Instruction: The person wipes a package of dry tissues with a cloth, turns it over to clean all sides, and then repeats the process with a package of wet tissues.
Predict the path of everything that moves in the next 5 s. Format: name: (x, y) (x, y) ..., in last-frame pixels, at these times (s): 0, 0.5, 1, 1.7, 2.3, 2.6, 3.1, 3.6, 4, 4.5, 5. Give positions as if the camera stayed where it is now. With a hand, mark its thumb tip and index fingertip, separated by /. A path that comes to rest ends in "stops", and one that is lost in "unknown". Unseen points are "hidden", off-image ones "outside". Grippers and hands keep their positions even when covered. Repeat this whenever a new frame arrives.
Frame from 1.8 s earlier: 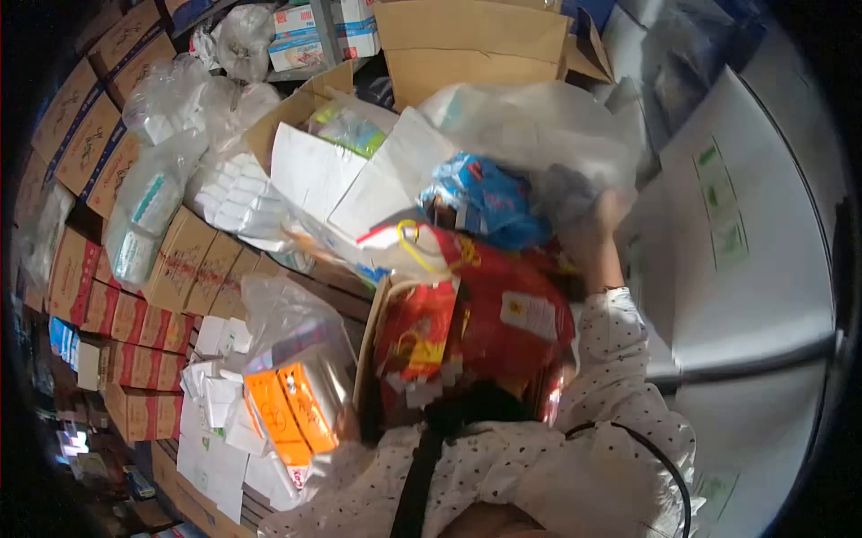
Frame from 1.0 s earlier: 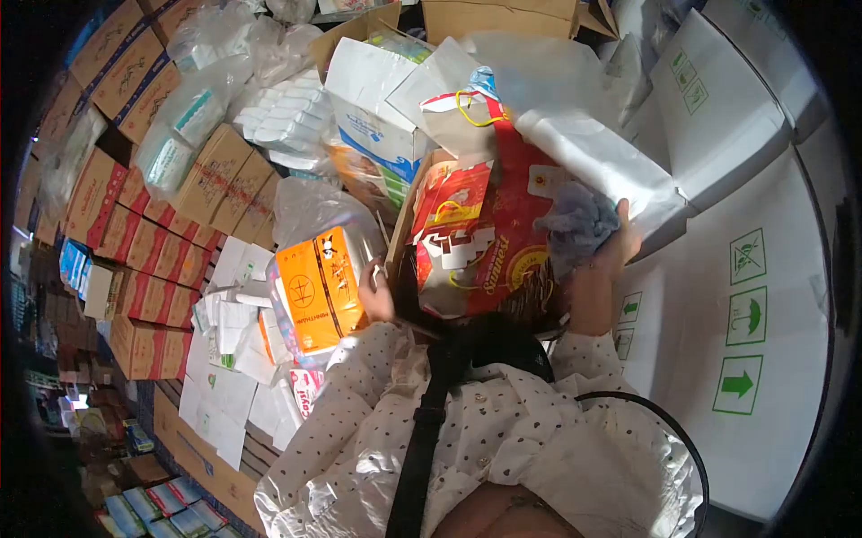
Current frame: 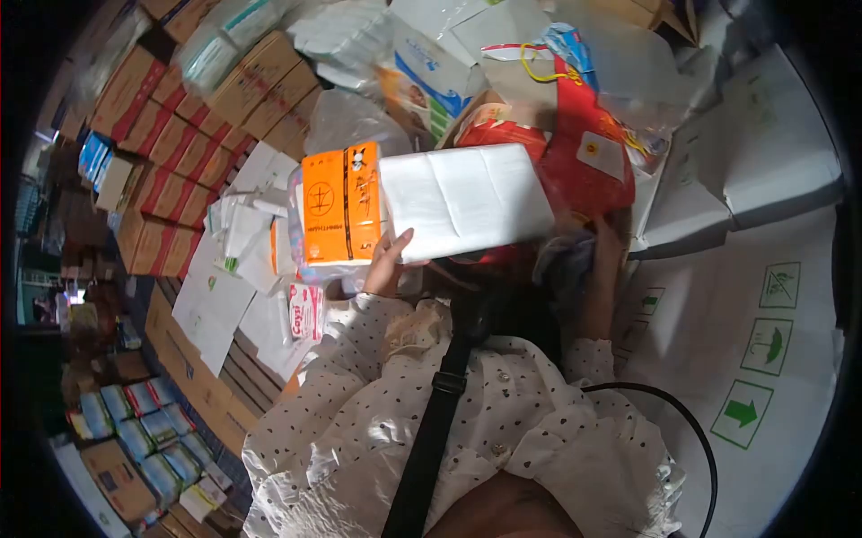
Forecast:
white tissue pack with teal Caysi label: (465, 202) (462, 209) (450, 212) (452, 211) (459, 220) (465, 219) (465, 214) (452, 233) (474, 213) (450, 236) (442, 235)
blue-grey cloth: (563, 262) (418, 215) (508, 172) (502, 178) (405, 168) (439, 172) (370, 243) (494, 168) (391, 244) (486, 160) (404, 207)
left hand: (410, 231)/(409, 222) (393, 239)/(402, 233) (398, 238)/(404, 228) (401, 240)/(402, 230) (419, 265)/(399, 242) (412, 275)/(385, 242) (402, 265)/(366, 238) (435, 258)/(397, 231) (422, 258)/(399, 236) (426, 261)/(394, 237) (421, 253)/(388, 236)
right hand: (592, 215)/(591, 212) (405, 252)/(390, 232) (487, 179)/(492, 152) (499, 189)/(497, 162) (416, 177)/(413, 157) (431, 165)/(434, 160) (385, 250)/(381, 224) (505, 164)/(504, 152) (391, 262)/(380, 232) (505, 167)/(501, 150) (411, 210)/(406, 191)

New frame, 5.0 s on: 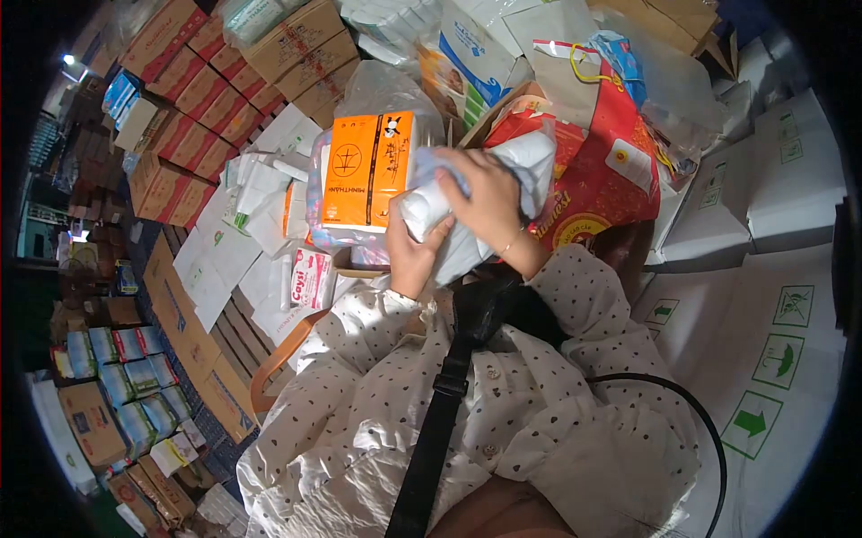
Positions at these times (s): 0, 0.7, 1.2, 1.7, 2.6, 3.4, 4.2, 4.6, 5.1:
white tissue pack with teal Caysi label: (474, 204) (473, 209) (473, 217) (473, 206) (473, 203) (512, 132) (512, 139) (499, 169) (506, 147)
blue-grey cloth: (442, 168) (499, 142) (411, 189) (498, 143) (454, 143) (461, 179) (449, 180) (489, 151) (475, 182)
left hand: (450, 219)/(418, 197) (454, 224)/(421, 198) (449, 228)/(420, 200) (457, 219)/(423, 187) (491, 246)/(464, 172) (501, 191)/(485, 170) (485, 214)/(470, 183) (492, 227)/(474, 189) (477, 212)/(462, 187)
right hand: (449, 172)/(446, 153) (515, 143)/(521, 127) (440, 194)/(436, 173) (511, 138)/(516, 126) (484, 154)/(480, 133) (480, 189)/(474, 173) (470, 199)/(459, 180) (526, 150)/(513, 134) (470, 221)/(450, 198)

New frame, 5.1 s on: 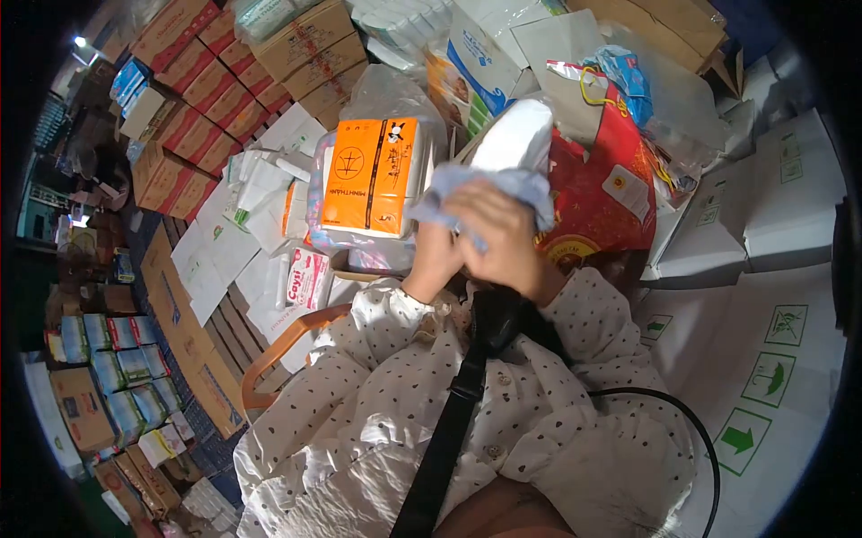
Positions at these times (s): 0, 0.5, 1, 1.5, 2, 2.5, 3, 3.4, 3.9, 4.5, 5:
white tissue pack with teal Caysi label: (506, 159) (491, 181) (501, 165) (498, 174) (507, 163) (502, 176) (510, 160) (495, 179) (505, 170) (513, 126) (428, 193)
blue-grey cloth: (474, 192) (491, 131) (441, 220) (500, 116) (443, 220) (510, 117) (451, 220) (499, 123) (447, 231) (573, 178) (519, 222)
left hand: (475, 221)/(461, 196) (490, 230)/(472, 190) (471, 232)/(461, 209) (492, 227)/(476, 200) (477, 242)/(472, 226) (494, 229)/(481, 199) (475, 238)/(473, 223) (492, 229)/(474, 190) (481, 234)/(472, 215) (492, 209)/(443, 151) (485, 242)/(483, 195)
right hand: (467, 230)/(448, 207) (524, 136)/(516, 116) (472, 238)/(452, 215) (531, 117)/(524, 95) (477, 229)/(463, 208) (541, 129)/(533, 105) (491, 226)/(470, 205) (526, 134)/(518, 110) (487, 238)/(472, 225) (610, 163)/(581, 140) (529, 166)/(505, 169)

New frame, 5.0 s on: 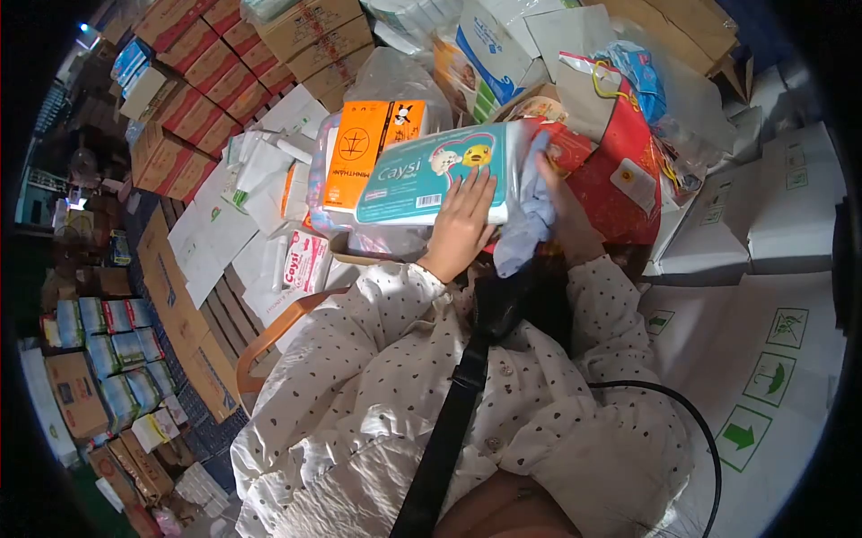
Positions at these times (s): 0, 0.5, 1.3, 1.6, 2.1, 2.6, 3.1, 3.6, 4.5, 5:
white tissue pack with teal Caysi label: (438, 175) (440, 182) (458, 190) (458, 188) (454, 191) (458, 188) (452, 192) (458, 188) (460, 184) (453, 187)
blue-grey cloth: (529, 208) (535, 221) (429, 182) (433, 191) (521, 147) (439, 202) (504, 140) (471, 219) (458, 206) (501, 147)
left hand: (493, 227)/(494, 179) (446, 196)/(437, 169) (394, 203)/(406, 196) (379, 208)/(400, 199) (382, 209)/(402, 206) (394, 222)/(398, 220) (385, 214)/(401, 214) (383, 218)/(402, 220) (378, 217)/(394, 217) (388, 207)/(411, 222)
right hand: (543, 153)/(517, 154) (516, 183)/(505, 181) (428, 179)/(430, 162) (421, 214)/(399, 192) (506, 150)/(509, 126) (413, 230)/(387, 212) (491, 150)/(484, 120) (462, 246)/(420, 236) (435, 241)/(397, 231) (492, 160)/(479, 131)

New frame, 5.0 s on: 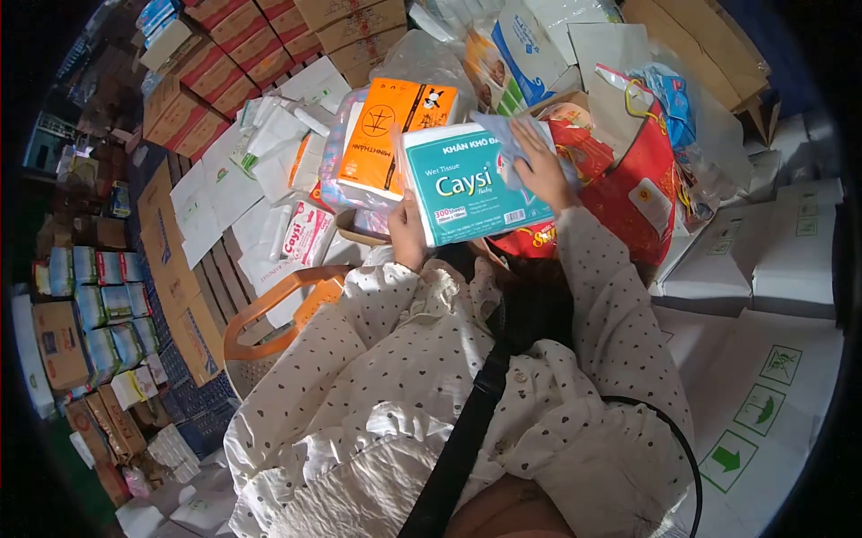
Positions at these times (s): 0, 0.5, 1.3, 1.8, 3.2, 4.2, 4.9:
white tissue pack with teal Caysi label: (478, 180) (482, 181) (483, 177) (480, 183) (517, 155) (490, 184) (497, 161)
blue-grey cloth: (531, 148) (493, 217) (470, 210) (539, 147) (482, 193) (549, 209) (587, 188)
left hand: (409, 190)/(429, 208) (403, 197)/(424, 203) (412, 201)/(419, 205) (406, 193)/(425, 203) (456, 159)/(461, 177) (414, 205)/(389, 159) (444, 209)/(455, 162)
right hand: (520, 159)/(511, 128) (475, 240)/(444, 231) (448, 233)/(410, 220) (521, 145)/(508, 118) (517, 186)/(484, 173) (550, 189)/(528, 169) (620, 156)/(601, 135)

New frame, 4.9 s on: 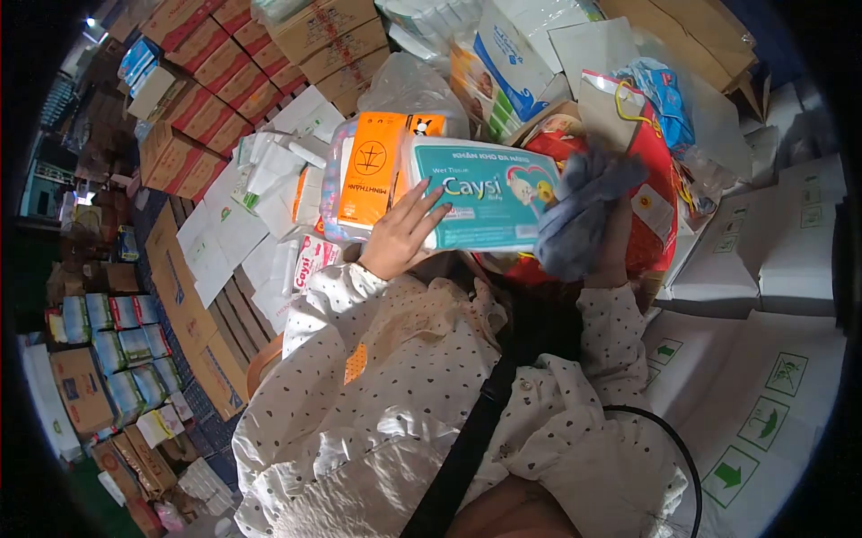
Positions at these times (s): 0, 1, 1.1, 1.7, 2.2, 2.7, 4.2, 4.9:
white tissue pack with teal Caysi label: (488, 196) (514, 200) (519, 196) (525, 195) (515, 198) (513, 178) (533, 202) (546, 186)
blue-grey cloth: (582, 211) (555, 146) (561, 140) (490, 167) (591, 167) (588, 100) (539, 104) (469, 181)
left hand: (441, 249)/(446, 204) (467, 207)/(451, 199) (464, 206)/(451, 199) (456, 211)/(449, 207) (427, 231)/(430, 215) (395, 224)/(410, 207) (464, 263)/(467, 252) (496, 241)/(479, 203)
right hand: (612, 174)/(591, 154) (573, 141)/(572, 139) (581, 141)/(580, 139) (512, 172)/(508, 160) (612, 138)/(591, 122) (626, 99)/(602, 95) (548, 72)/(541, 78) (480, 188)/(486, 166)

